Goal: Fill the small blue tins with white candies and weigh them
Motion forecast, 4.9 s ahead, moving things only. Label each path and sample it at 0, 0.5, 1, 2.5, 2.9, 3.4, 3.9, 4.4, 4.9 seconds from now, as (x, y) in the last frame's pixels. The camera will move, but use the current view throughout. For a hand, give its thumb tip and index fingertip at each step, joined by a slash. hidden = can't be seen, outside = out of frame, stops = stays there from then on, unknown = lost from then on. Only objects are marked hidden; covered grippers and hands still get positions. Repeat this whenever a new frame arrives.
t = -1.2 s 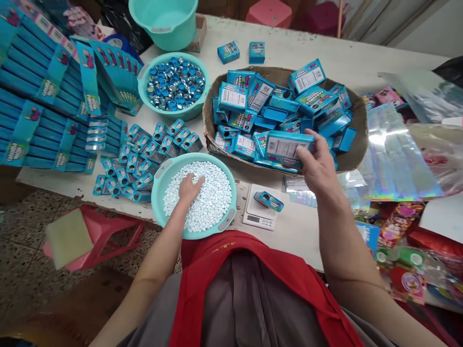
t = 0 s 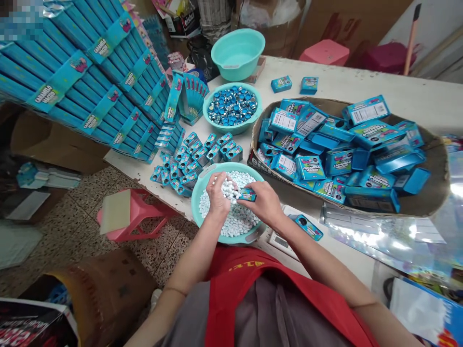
small blue tin: (246, 195) (244, 194) (245, 195) (255, 190) (246, 195) (246, 194) (245, 194) (245, 194) (278, 203)
left hand: (226, 172)/(224, 177) (229, 166)/(227, 173) (230, 163)/(229, 172) (239, 187)/(237, 191) (226, 171)/(226, 177) (227, 166)/(226, 173) (229, 164)/(230, 175) (228, 164)/(230, 176) (238, 185)/(236, 187)
right hand: (237, 201)/(242, 193) (236, 198)/(240, 189) (238, 198)/(243, 189) (248, 193)/(254, 186) (242, 200)/(246, 191) (239, 200)/(244, 191) (238, 200)/(242, 191) (239, 198)/(242, 189) (275, 211)/(279, 197)

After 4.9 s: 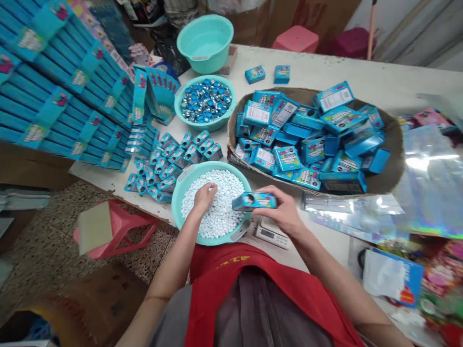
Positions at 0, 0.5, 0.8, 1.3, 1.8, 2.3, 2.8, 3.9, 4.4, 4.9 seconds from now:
small blue tin: (288, 216) (288, 216) (288, 216) (288, 216) (288, 216) (288, 216) (288, 216) (288, 216) (293, 217) (237, 175)
small blue tin: (255, 201) (335, 231) (323, 224) (324, 222) (328, 223) (340, 231) (337, 228) (334, 228) (335, 228) (299, 222)
left hand: (218, 185)/(216, 187) (270, 200)/(275, 198) (285, 220)/(292, 211) (226, 190)/(222, 196) (223, 171)/(225, 184) (299, 186)/(293, 201) (294, 181)/(289, 198) (288, 210)/(285, 212) (288, 216)/(286, 213) (222, 187)/(221, 190)
right hand: (252, 210)/(256, 194) (334, 229)/(347, 226) (320, 222)/(330, 219) (323, 221)/(334, 218) (328, 223)/(339, 220) (338, 229)/(349, 228) (336, 225)/(346, 225) (333, 227)/(344, 224) (332, 225)/(343, 224) (297, 220)/(305, 217)

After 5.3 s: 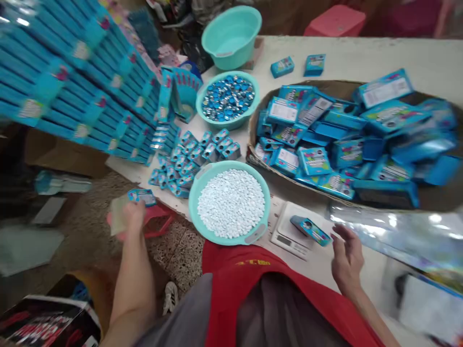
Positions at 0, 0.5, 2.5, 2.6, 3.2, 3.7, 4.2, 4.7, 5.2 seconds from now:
small blue tin: (142, 198) (175, 189) hidden hidden hidden hidden hidden hidden hidden
small blue tin: (286, 161) (286, 161) (290, 149) (295, 155) (265, 208) (278, 206) (263, 205) (240, 206) (231, 201)
left hand: (144, 200)/(144, 206) (168, 186)/(167, 193) unknown
right hand: (334, 234)/(336, 224) (369, 242)/(350, 233) (281, 155)/(288, 140) (300, 144)/(295, 142) (271, 209)/(275, 189) (271, 205)/(276, 195) (254, 205)/(260, 195) (234, 211)/(237, 201) (225, 205)/(231, 195)

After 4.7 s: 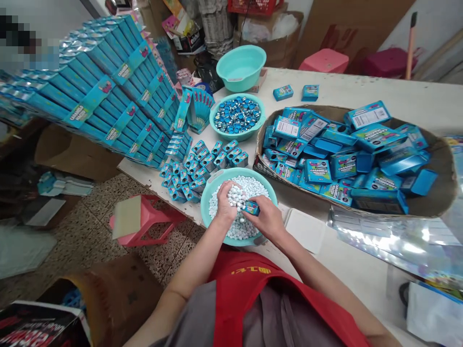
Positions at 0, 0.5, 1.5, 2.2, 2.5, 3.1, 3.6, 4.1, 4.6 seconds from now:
left hand: (232, 184)/(232, 187) (235, 175)/(231, 177) (244, 170)/(243, 176) (240, 177)/(243, 182) (232, 170)/(235, 175) (244, 193)/(239, 197) (233, 177)/(233, 181) (240, 174)/(239, 184) (243, 174)/(243, 186)
right hand: (245, 211)/(248, 203) (237, 205)/(243, 197) (242, 201)/(247, 194) (236, 205)/(243, 196) (239, 208)/(247, 201) (251, 210)/(259, 202) (238, 209)/(244, 201) (240, 210)/(246, 201) (245, 207)/(249, 199)

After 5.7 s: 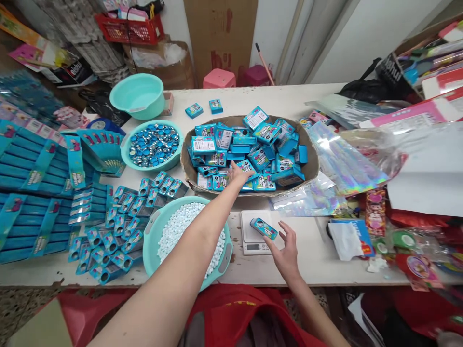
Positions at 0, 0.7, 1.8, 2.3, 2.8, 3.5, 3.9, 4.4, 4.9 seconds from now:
small blue tin: (245, 171) (235, 230) (191, 255) (190, 248) (191, 244) (194, 247) (198, 251) (211, 242) (194, 252)
left hand: (253, 172)/(233, 162) (213, 244)/(215, 231) (163, 228)/(169, 230) (166, 222)/(167, 227) (167, 218)/(171, 228) (171, 220)/(179, 229) (164, 214)/(175, 222) (203, 227)/(199, 229) (161, 230)/(166, 235)
right hand: (267, 235)/(278, 223) (226, 232)/(230, 222) (186, 258)/(190, 246) (186, 253)/(187, 241) (185, 252)/(187, 239) (189, 251)/(192, 239) (192, 258)/(196, 243) (204, 250)/(210, 237) (188, 258)/(190, 246)

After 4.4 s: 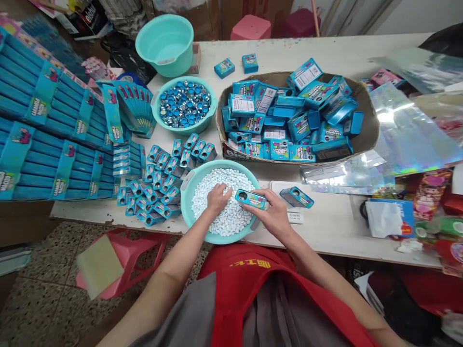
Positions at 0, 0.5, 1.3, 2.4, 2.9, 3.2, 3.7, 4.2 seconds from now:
small blue tin: (297, 198) (297, 198) (297, 198) (297, 198) (297, 198) (281, 204) (267, 205) (273, 204)
small blue tin: (251, 200) (232, 207) (235, 204) (310, 235) (335, 224) stops
left hand: (233, 190)/(229, 192) (209, 179)/(211, 186) (214, 175)/(216, 189) (252, 180)/(254, 177) (303, 203)/(306, 195) (266, 174)/(278, 178) (240, 175)/(249, 182) (244, 179)/(249, 184)
right hand: (245, 204)/(250, 194) (227, 212)/(229, 202) (228, 210)/(231, 199) (313, 238)/(316, 229) (326, 219)/(351, 214) (283, 210)/(288, 201) (265, 212)/(271, 202) (273, 212)/(278, 203)

